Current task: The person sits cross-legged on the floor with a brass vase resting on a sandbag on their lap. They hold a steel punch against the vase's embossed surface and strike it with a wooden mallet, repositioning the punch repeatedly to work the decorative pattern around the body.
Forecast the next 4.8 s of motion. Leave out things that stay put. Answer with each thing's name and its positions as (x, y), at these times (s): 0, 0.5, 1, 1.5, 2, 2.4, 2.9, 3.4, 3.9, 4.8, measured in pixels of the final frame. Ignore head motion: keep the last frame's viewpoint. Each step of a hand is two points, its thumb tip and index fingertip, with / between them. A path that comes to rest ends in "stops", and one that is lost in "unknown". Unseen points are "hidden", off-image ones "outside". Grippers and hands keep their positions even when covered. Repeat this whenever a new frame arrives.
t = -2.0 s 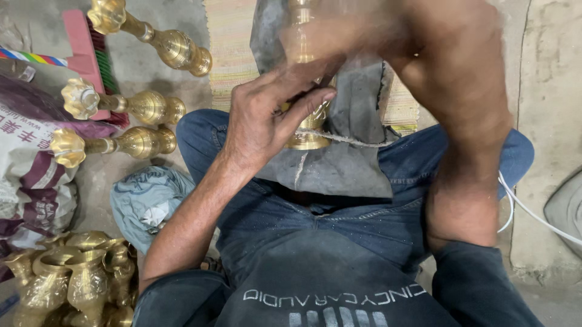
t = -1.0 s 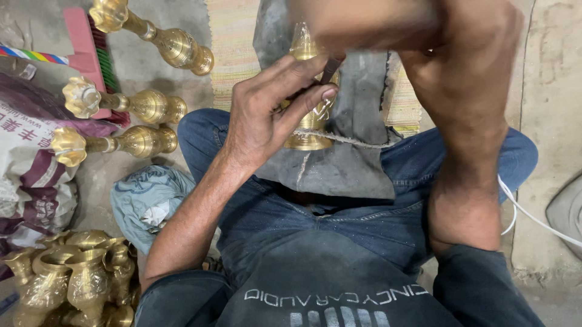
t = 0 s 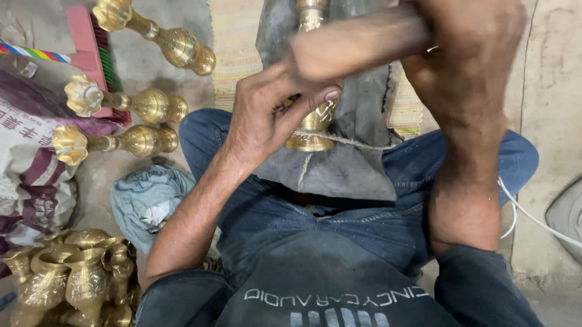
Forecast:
steel punch: (333, 77) (335, 76) (304, 62) (328, 70) (328, 69) (327, 71) (327, 75) (326, 74) (323, 74) (319, 77)
wooden mallet: (377, 41) (434, 19) (414, 12) (426, 19) (408, 16) (392, 25) (433, 26) (376, 33) (379, 31) (422, 26)
left hand: (333, 100)/(334, 68) (335, 100)/(334, 66) (314, 80)/(308, 50) (331, 91)/(326, 52) (331, 90)/(327, 59) (331, 94)/(327, 61) (332, 94)/(327, 64) (329, 92)/(322, 64) (325, 95)/(322, 66) (320, 101)/(321, 67)
right hand: (415, 33)/(412, 1) (413, 34)/(422, 11) (431, 25)/(440, 6) (439, 34)/(442, 14) (422, 37)/(428, 19) (412, 39)/(433, 38) (423, 38)/(438, 30) (422, 43)/(427, 17) (421, 39)/(421, 9) (418, 43)/(419, 14)

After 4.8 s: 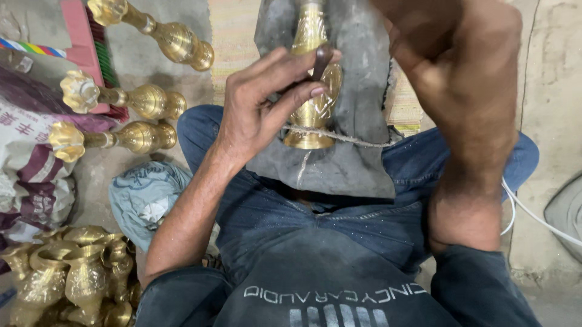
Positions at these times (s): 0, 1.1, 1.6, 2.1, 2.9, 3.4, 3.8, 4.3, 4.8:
steel punch: (318, 72) (329, 61) (331, 61) (330, 60) (328, 63) (328, 64) (327, 65) (256, 37) (254, 15)
wooden mallet: (423, 20) (399, 15) (440, 17) (380, 19) (374, 25) (413, 19) (418, 17) (381, 10) (321, 18)
engraved brass vase: (311, 85) (311, 85) (311, 85) (311, 85) (311, 85) (311, 85) (311, 85) (311, 85) (310, 68)
left hand: (319, 96)/(320, 62) (334, 80)/(328, 44) (336, 80)/(329, 43) (334, 81)/(327, 45) (335, 83)/(327, 47) (332, 85)/(325, 53) (330, 86)/(325, 49) (272, 45)/(263, 16) (260, 21)/outside
right hand: (419, 37)/(420, 8) (433, 29)/(450, 6) (418, 31)/(428, 2) (421, 35)/(433, 14) (422, 34)/(431, 15) (428, 40)/(431, 17) (421, 38)/(424, 12) (352, 48)/(373, 2) (310, 80)/(346, 22)

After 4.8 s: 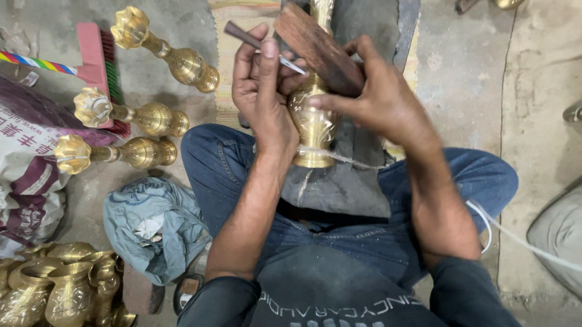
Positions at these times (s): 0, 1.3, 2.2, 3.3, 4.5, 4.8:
steel punch: (264, 47) (328, 85) (334, 87) (336, 86) stops
wooden mallet: (323, 53) (380, 32) (437, 46) (383, 46) (435, 49) (433, 50)
left hand: (270, 53)/(267, 32) (327, 108)/(327, 81) (331, 110)/(332, 82) (336, 107)/(337, 76) (336, 105)/(342, 71) (335, 105)/(342, 74)
right hand: (312, 106)/(345, 57) (381, 64)/(397, 25) (403, 64)/(422, 63) (402, 47)/(420, 39) (407, 57)/(424, 43) (409, 53)/(423, 40)

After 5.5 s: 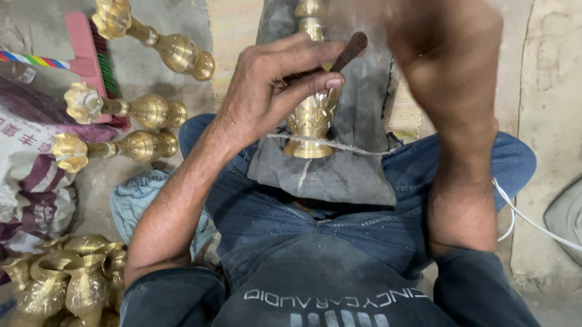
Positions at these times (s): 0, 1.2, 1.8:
left hand: (335, 85)/(342, 53) (335, 81)/(344, 50) (337, 78)/(348, 42)

